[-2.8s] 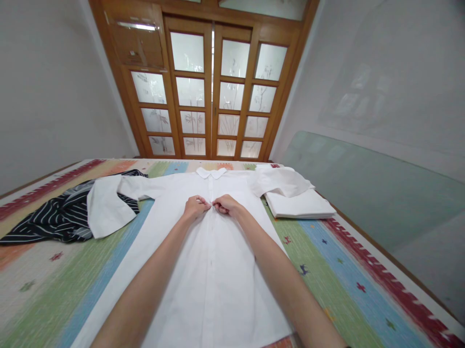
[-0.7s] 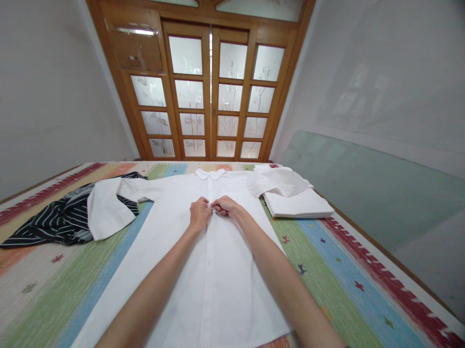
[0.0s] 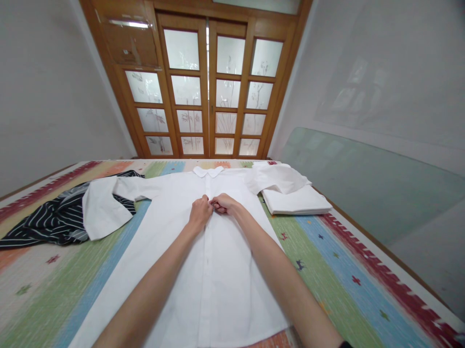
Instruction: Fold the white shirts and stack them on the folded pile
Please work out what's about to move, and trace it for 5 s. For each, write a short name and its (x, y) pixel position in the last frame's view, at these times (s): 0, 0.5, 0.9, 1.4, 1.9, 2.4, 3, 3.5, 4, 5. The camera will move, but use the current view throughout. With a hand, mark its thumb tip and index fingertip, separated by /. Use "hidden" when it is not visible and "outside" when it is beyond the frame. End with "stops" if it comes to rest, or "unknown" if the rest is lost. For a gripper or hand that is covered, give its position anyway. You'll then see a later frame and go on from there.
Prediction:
left hand: (209, 205)/(209, 204) (207, 207)/(208, 202) (208, 205)/(206, 203) (207, 205)/(204, 203) (205, 204)/(207, 200) (205, 204)/(207, 203) (205, 205)/(207, 204) (203, 206)/(209, 203) (204, 216)/(209, 209) (200, 266)/(205, 234)
right hand: (211, 203)/(216, 202) (208, 205)/(213, 205) (209, 204)/(210, 206) (209, 205)/(212, 208) (210, 205)/(212, 208) (210, 205)/(209, 207) (211, 203)/(209, 203) (210, 213)/(208, 203) (215, 242)/(208, 222) outside/(222, 318)

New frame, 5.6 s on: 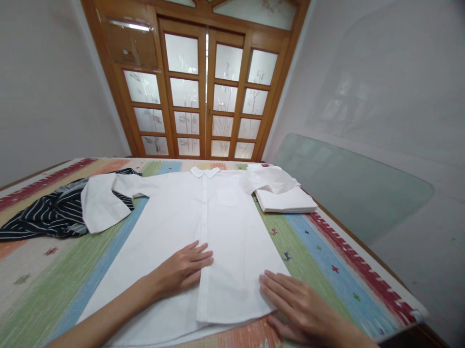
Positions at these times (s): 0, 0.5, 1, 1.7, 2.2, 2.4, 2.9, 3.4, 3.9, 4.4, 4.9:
left hand: (200, 273)/(216, 264) (200, 275)/(215, 266) (194, 274)/(208, 248) (151, 284)/(150, 251) (148, 291)/(148, 254) (150, 283)/(149, 254) (182, 233)/(182, 218) (162, 252)/(168, 226) (123, 330)/(149, 259) (188, 233)/(188, 235) (199, 227)/(202, 229)
right hand: (275, 310)/(258, 288) (295, 298)/(280, 294) unknown

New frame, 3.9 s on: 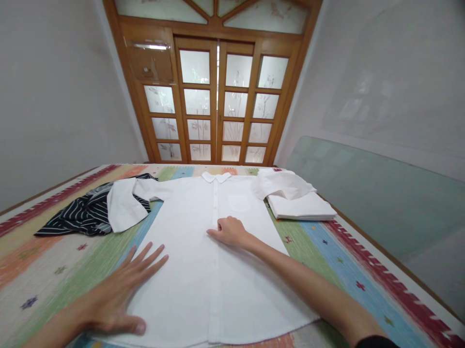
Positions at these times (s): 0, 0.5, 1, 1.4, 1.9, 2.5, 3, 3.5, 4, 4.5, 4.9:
left hand: (141, 326)/(164, 260) (200, 236)/(200, 238) (211, 231)/(214, 233) stops
right hand: (209, 233)/(220, 233) (217, 225)/(219, 230) (221, 227)/(224, 231) (220, 229)/(224, 234) stops

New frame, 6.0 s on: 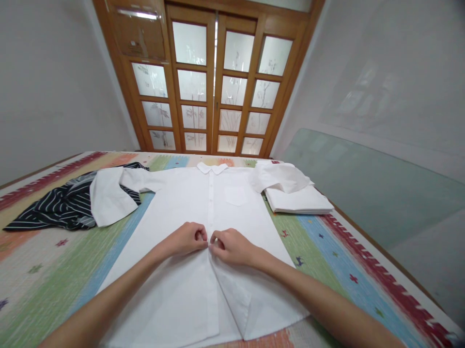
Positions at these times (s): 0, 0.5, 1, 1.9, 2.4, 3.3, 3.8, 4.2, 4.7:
left hand: (204, 245)/(205, 245) (207, 258)/(212, 259) (210, 258)/(207, 264) (213, 256)/(206, 265) (210, 256)/(210, 261) (212, 258)/(209, 268) (211, 258)/(209, 266) (210, 257)/(208, 265) (204, 258)/(204, 257)
right hand: (212, 250)/(213, 248) (219, 254)/(216, 258) (220, 255)/(220, 261) (217, 258)/(217, 263) (213, 259)/(214, 261) (220, 249)/(212, 259) (214, 256)/(214, 261) (215, 258)/(215, 261) (216, 256)/(214, 257)

